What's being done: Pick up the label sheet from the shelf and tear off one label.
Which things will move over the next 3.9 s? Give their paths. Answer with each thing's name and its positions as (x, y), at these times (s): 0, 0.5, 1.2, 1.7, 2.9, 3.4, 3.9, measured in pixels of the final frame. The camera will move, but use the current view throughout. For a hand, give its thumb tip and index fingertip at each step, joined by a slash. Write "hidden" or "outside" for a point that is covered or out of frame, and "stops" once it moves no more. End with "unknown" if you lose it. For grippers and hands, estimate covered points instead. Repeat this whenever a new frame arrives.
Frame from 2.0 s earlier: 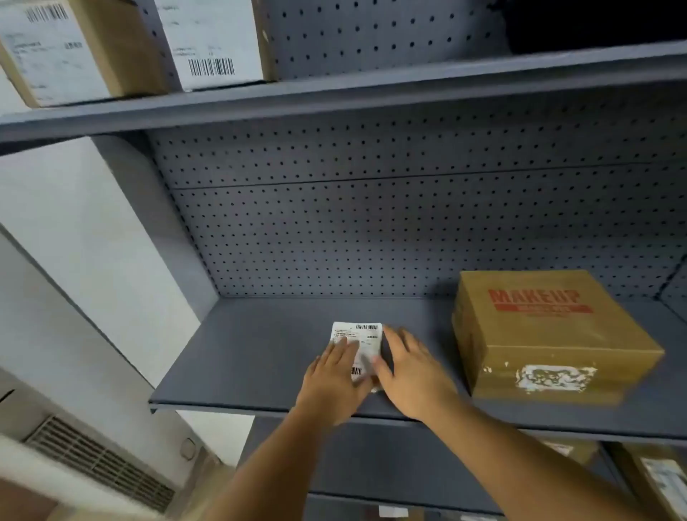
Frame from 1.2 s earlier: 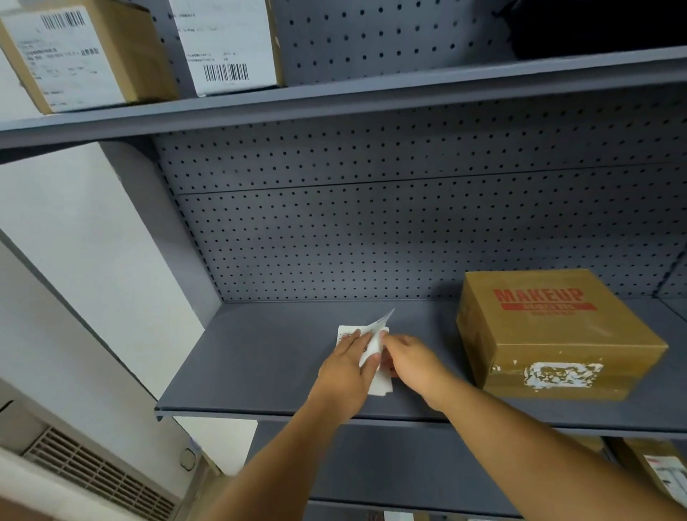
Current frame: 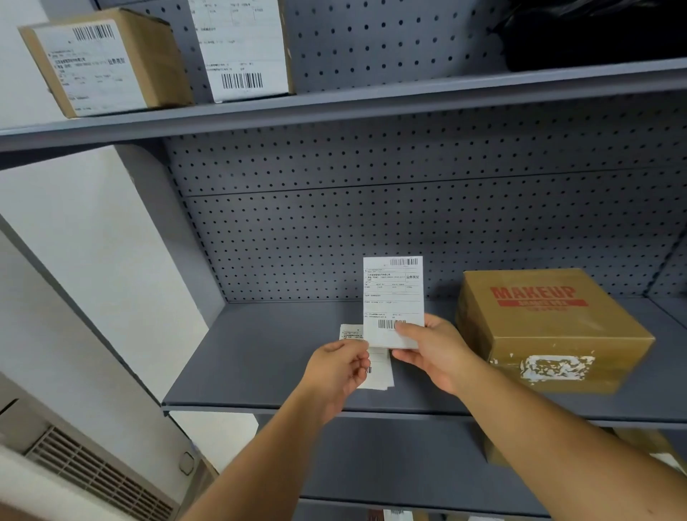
white barcode shipping label: (393, 302) (396, 305) (392, 311) (384, 354) (379, 329) (411, 293) (437, 253)
white label backing paper: hidden hidden hidden (374, 348) (344, 325) (368, 323) (361, 326)
left hand: (369, 348)/(367, 352) (372, 346)/(374, 349) (372, 344)/(376, 346) (371, 345)/(378, 347) (349, 360)/(355, 359) (331, 354)/(339, 359) (319, 365)/(322, 380)
right hand: (394, 327)/(393, 316) (397, 327)/(395, 316) (395, 333)/(391, 322) (384, 337)/(384, 331) (408, 302)/(400, 312) (443, 255)/(445, 268) (486, 211)/(486, 227)

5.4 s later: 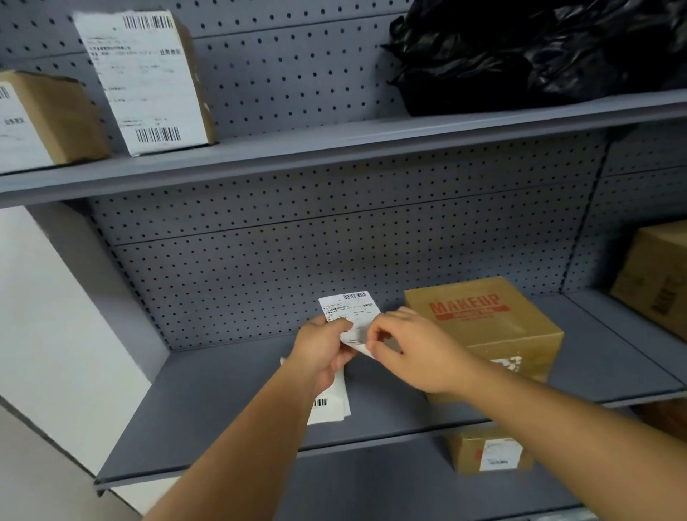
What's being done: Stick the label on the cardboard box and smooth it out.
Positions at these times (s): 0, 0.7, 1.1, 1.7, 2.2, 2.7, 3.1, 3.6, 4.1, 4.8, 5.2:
white barcode shipping label: (353, 320) (430, 306) (472, 283) (478, 300) (478, 306) stops
left hand: (351, 331)/(356, 321) (416, 305)/(418, 291) (435, 290)/(430, 285) (431, 308)/(433, 307) (431, 309)/(435, 309) (433, 309)/(436, 309) (432, 307)/(434, 306) (457, 292)/(457, 279) (445, 291)/(438, 283) (454, 303)/(448, 295) (477, 311)/(472, 304)
right hand: (371, 342)/(372, 346) (460, 298)/(457, 302) (502, 280)/(500, 287) (501, 290)/(505, 300) (499, 293)/(506, 302) (496, 299)/(506, 308) (495, 297)/(507, 300) (475, 291)/(459, 285) (493, 288)/(485, 290) (500, 298)/(485, 291) (487, 314)/(473, 308)

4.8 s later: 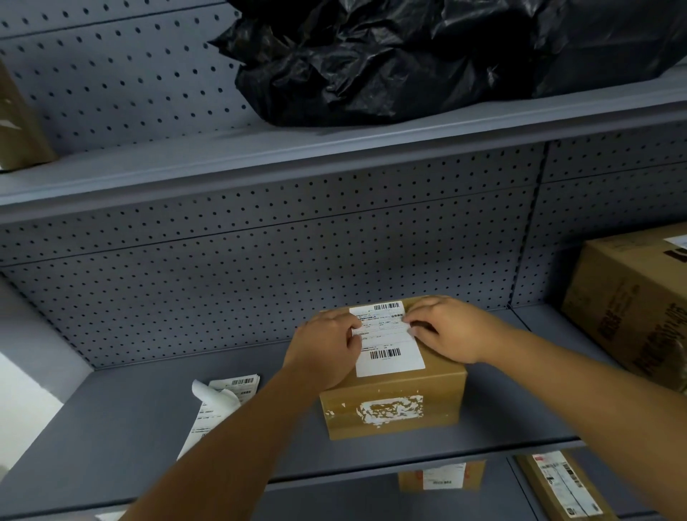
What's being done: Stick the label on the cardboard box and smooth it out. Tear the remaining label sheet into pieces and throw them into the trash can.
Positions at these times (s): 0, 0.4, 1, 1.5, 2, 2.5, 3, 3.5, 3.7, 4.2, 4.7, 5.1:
white label backing paper: (217, 399) (217, 399) (217, 399) (217, 399) (217, 399) (217, 399) (217, 399) (217, 399) (214, 399) (219, 390) (189, 396) (202, 408)
left hand: (358, 332)/(359, 321) (378, 344)/(380, 333) (369, 353)/(374, 340) (352, 360)/(361, 350) (378, 362)/(387, 356) (333, 362)/(346, 358) (252, 368)/(250, 346) (151, 405)/(145, 386) (131, 418)/(125, 401) (117, 441)/(115, 424) (166, 423)/(168, 396) (179, 422)/(177, 422)
right hand: (410, 327)/(400, 315) (388, 348)/(380, 338) (401, 347)/(392, 336) (420, 355)/(409, 346) (398, 363)/(396, 358) (415, 352)/(411, 360) (308, 359)/(310, 335) (212, 393)/(217, 368) (208, 404)/(214, 380) (212, 403)/(213, 393) (176, 416)/(175, 405) (181, 423)/(175, 415)

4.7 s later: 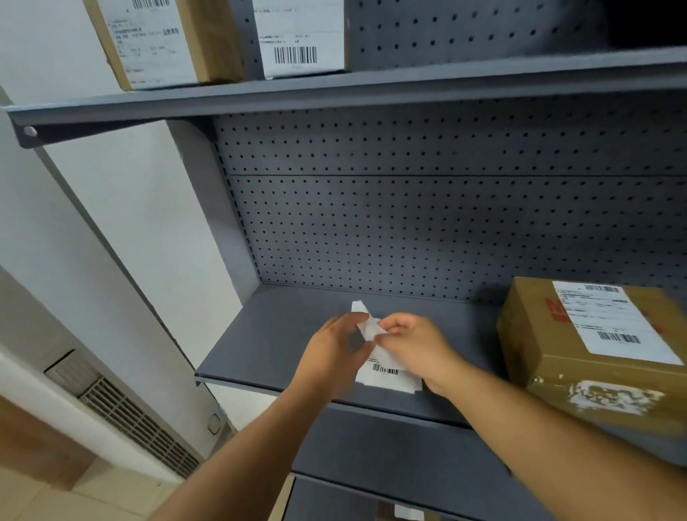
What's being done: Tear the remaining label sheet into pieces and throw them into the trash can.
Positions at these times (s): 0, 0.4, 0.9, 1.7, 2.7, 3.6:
white label backing paper: (368, 325) (390, 339) (392, 332) (376, 369) outside outside
left hand: (371, 341)/(368, 319) (394, 344)/(393, 344) (383, 333)/(387, 330) (381, 377)/(376, 389) outside outside
right hand: (377, 338)/(375, 328) (395, 345)/(389, 337) (399, 342)/(405, 339) (391, 377)/(387, 373) outside outside

